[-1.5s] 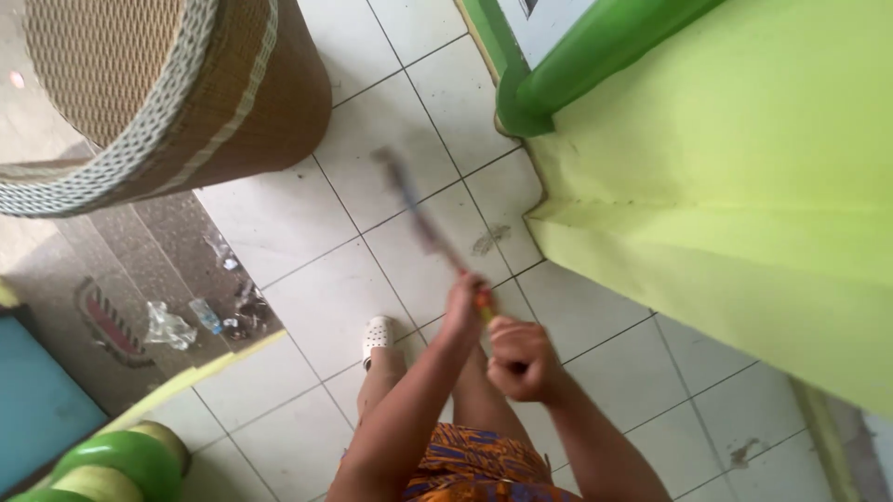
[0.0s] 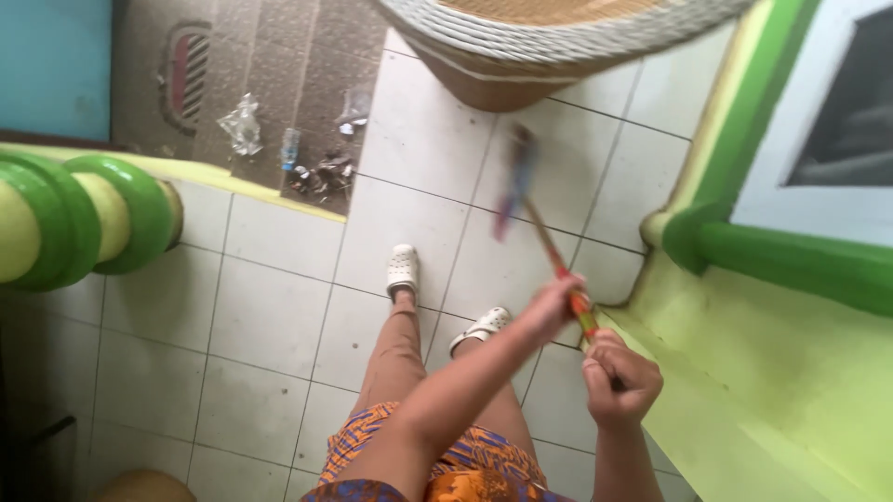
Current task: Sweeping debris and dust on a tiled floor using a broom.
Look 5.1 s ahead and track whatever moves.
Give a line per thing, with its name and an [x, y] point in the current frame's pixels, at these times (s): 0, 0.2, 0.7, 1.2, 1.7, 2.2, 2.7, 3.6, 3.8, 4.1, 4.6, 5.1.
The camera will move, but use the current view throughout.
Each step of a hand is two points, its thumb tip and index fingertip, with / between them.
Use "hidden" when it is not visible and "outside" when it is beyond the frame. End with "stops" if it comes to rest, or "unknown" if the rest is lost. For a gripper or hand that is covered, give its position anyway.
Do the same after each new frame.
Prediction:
broom with orange handle and blue head: [544, 237] [508, 241] [431, 182] [314, 95] [392, 144] [400, 150] [347, 130] [551, 182] [560, 176] [709, 217] [492, 178] [410, 180]
left hand: [578, 278]/[581, 282] [522, 269]/[528, 276] [477, 226]/[484, 235] [384, 153]/[390, 160] [392, 139]/[394, 147] [433, 206]/[431, 212] [378, 170]/[378, 179] [539, 215]/[540, 227] [547, 218]/[549, 234] [672, 244]/[671, 253] [508, 201]/[516, 213] [435, 193]/[444, 204]
right hand: [590, 359]/[588, 367] [479, 307]/[490, 316] [434, 274]/[438, 288] [350, 190]/[360, 191] [328, 166]/[342, 177] [373, 231]/[383, 238] [381, 198]/[394, 203] [598, 243]/[615, 249] [642, 254]/[658, 258] [704, 272]/[725, 283] [574, 238]/[577, 237] [415, 226]/[427, 227]

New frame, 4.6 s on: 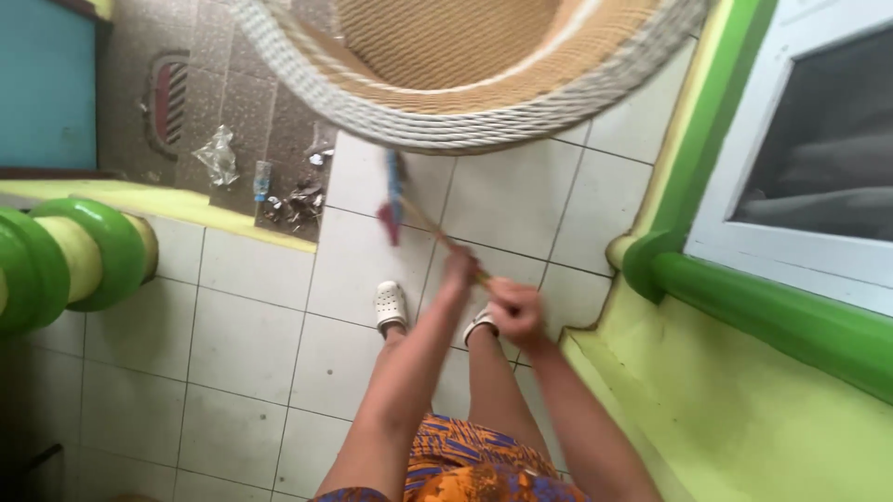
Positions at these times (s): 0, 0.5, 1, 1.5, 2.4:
broom with orange handle and blue head: [434, 230] [358, 230] [266, 233] [450, 309] [612, 200]
left hand: [461, 243]/[469, 254] [393, 233]/[402, 244] [349, 233]/[354, 241] [510, 294]/[523, 310] [597, 115]/[582, 56]
right hand: [497, 303]/[499, 302] [349, 289]/[360, 290] [290, 346]/[305, 353] [446, 387]/[457, 408] [686, 130]/[696, 170]

